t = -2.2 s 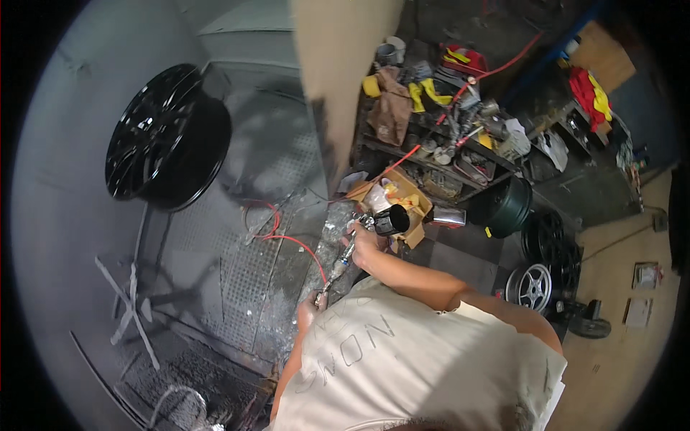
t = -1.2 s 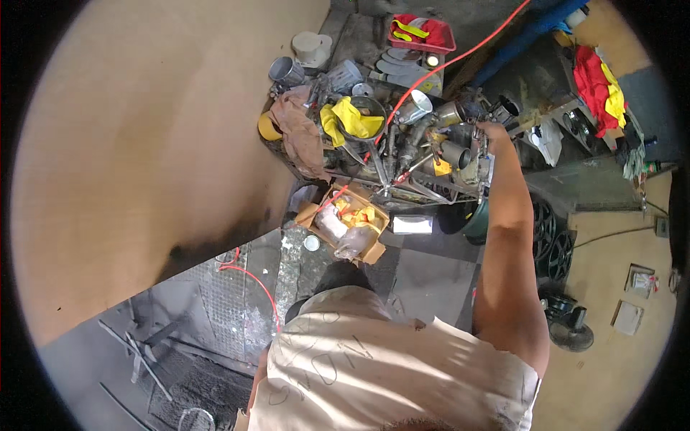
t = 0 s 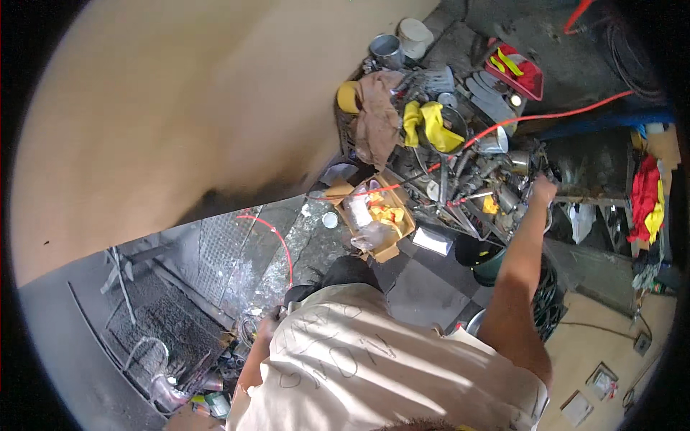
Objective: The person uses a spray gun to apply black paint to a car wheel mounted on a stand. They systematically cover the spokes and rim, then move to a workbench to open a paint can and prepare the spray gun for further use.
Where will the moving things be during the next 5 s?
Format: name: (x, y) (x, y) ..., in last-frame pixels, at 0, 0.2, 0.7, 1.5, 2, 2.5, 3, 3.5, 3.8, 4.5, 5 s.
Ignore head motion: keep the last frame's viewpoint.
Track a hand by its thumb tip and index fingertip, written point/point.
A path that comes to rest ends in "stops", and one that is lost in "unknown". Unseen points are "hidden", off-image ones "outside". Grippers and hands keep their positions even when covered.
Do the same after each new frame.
spray gun with silver cup: (384, 53) (384, 53) (384, 53) (422, 42) outside (366, 153) (192, 327) (182, 377) (214, 386) (174, 399) (151, 378)
red air hose: (285, 248) (292, 235) (287, 248) (293, 247) (284, 261) (272, 294) (262, 318) (257, 328) (268, 328) (262, 398) (220, 374)
brown rag: (377, 116) (377, 116) (377, 131) (332, 151) (332, 151) (332, 151) hidden hidden hidden hidden hidden
left hand: (282, 312)/(279, 306) (291, 310)/(287, 307) (298, 329)/(296, 325) (301, 330)/(299, 328) (298, 337)/(297, 336) (283, 366)/(279, 361) (257, 370)/(257, 362) (240, 373)/(243, 365) (259, 379)/(263, 370) (298, 401)/(297, 385) (328, 378)/(328, 370)
right hand: (542, 179)/(550, 181) (487, 132)/(497, 119) (394, 83)/(405, 84) (403, 53)/(422, 43) outside (354, 160)/(355, 153) (198, 333)/(202, 330) (191, 381)/(190, 377) (225, 385)/(222, 382) (185, 396)/(183, 392) (159, 374)/(160, 371)

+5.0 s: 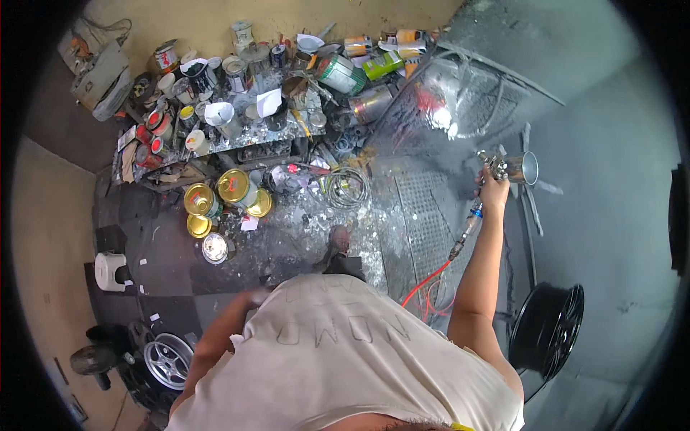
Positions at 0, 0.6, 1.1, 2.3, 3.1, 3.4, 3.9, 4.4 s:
spray gun with silver cup: (502, 167) (476, 85) (462, 72) stops
red air hose: (423, 283) (377, 150) (336, 112) stops
small metal paint can: (235, 73) (235, 73) (235, 73) (235, 73) (235, 73) (237, 77) (205, 61) (377, 131)
round can lid marked 397: (233, 65) (233, 65) (233, 65) (238, 74) (250, 119) stops
left hand: (280, 302)/(281, 294) (303, 314)/(299, 310) (283, 283)/(277, 283) (235, 74)/(242, 66) (248, 96)/(239, 85) (239, 81)/(228, 65) (220, 67)/(199, 50) (372, 152)/(383, 102)
right hand: (484, 165)/(481, 169) (472, 69)/(458, 74) (409, 78)/(431, 73) (383, 238)/(384, 236) (375, 211)/(379, 211) (377, 221)/(380, 220) (364, 223)/(371, 220) (357, 151)/(398, 122)

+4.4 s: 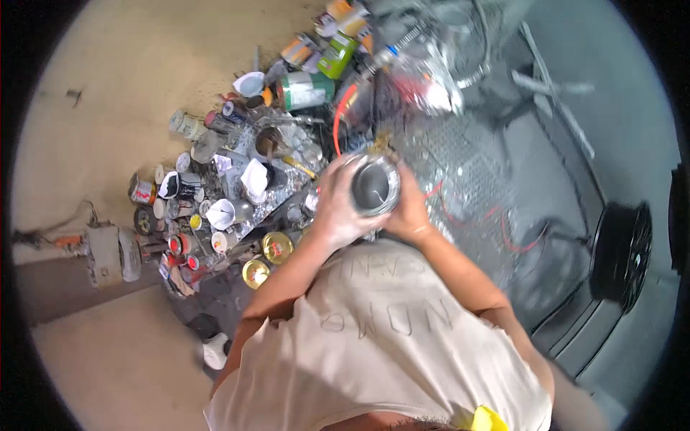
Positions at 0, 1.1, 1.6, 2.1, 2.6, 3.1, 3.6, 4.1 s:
small metal paint can: (373, 186) (444, 285) (400, 296) (366, 326) (358, 341) (369, 349) (380, 356) (378, 359)
large green and white can with gold top: (278, 247) (278, 247) (278, 247) (278, 247) (289, 249) (297, 284) (314, 402) (345, 392)
left hand: (380, 216)/(358, 158) (361, 294)/(362, 280) (316, 313)/(314, 312) (300, 264)/(299, 264) (296, 246)/(294, 248) (307, 284)/(303, 280) (319, 371)/(330, 362) (371, 372)/(370, 367)
right hand: (364, 216)/(390, 157) (429, 301)/(460, 278) (392, 317)/(412, 286) (352, 344)/(377, 315) (344, 356)/(368, 332) (354, 362)/(380, 345) (371, 369)/(398, 355) (372, 370)/(395, 359)

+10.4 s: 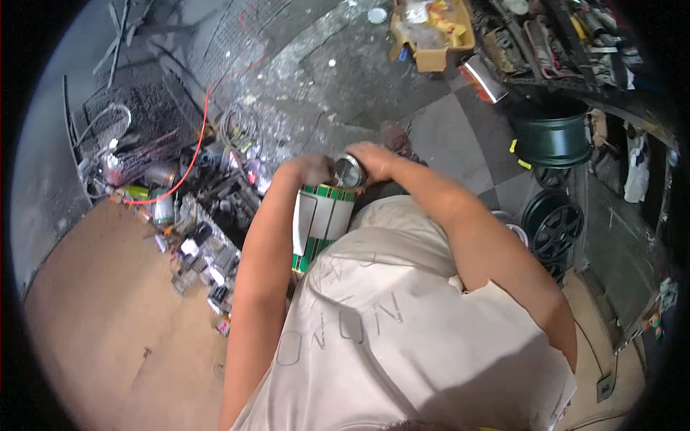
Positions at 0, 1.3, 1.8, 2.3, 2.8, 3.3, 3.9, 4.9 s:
large green and white can with gold top: (321, 223) (325, 225) (328, 224) (328, 222) (329, 221) (329, 220) (327, 221) (298, 226)
left hand: (330, 185)/(330, 180) (338, 186)/(332, 181) (337, 187)/(337, 180) (340, 185)/(337, 180) (340, 184)/(340, 179) (340, 185)/(337, 178) (339, 186)/(339, 181) (304, 218)/(307, 211)
right hand: (365, 189)/(346, 152) (369, 185)/(352, 150) (369, 187)/(353, 150) (370, 187)/(357, 148) (374, 182)/(358, 148) (373, 182)/(357, 148) (372, 185)/(357, 151) (351, 180)/(333, 143)

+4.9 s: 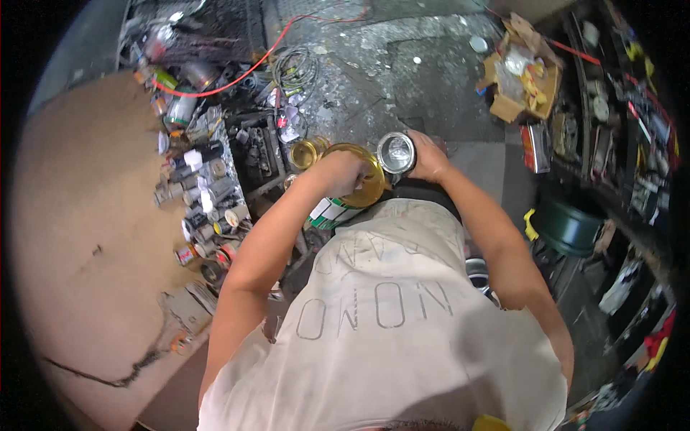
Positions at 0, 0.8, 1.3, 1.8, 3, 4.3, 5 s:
small metal paint can: (397, 154) (349, 100) (365, 61) (356, 60) (366, 78) (265, 123) (227, 133)
large green and white can with gold top: (345, 189) (302, 182) (286, 183) stops
thin stirring stick: hidden hidden hidden hidden hidden (194, 206) (144, 195)
left hand: (353, 184)/(358, 178) (298, 185)/(295, 187) (290, 183)/(288, 182) (309, 189)/(308, 185) (302, 216)/(300, 216) (189, 211)/(190, 211) (142, 205)/(140, 204)
right hand: (405, 172)/(407, 131) (356, 131)/(355, 83) (370, 92)/(374, 50) (358, 90)/(365, 54) (373, 106)/(370, 51) (275, 147)/(263, 103) (237, 154)/(225, 118)

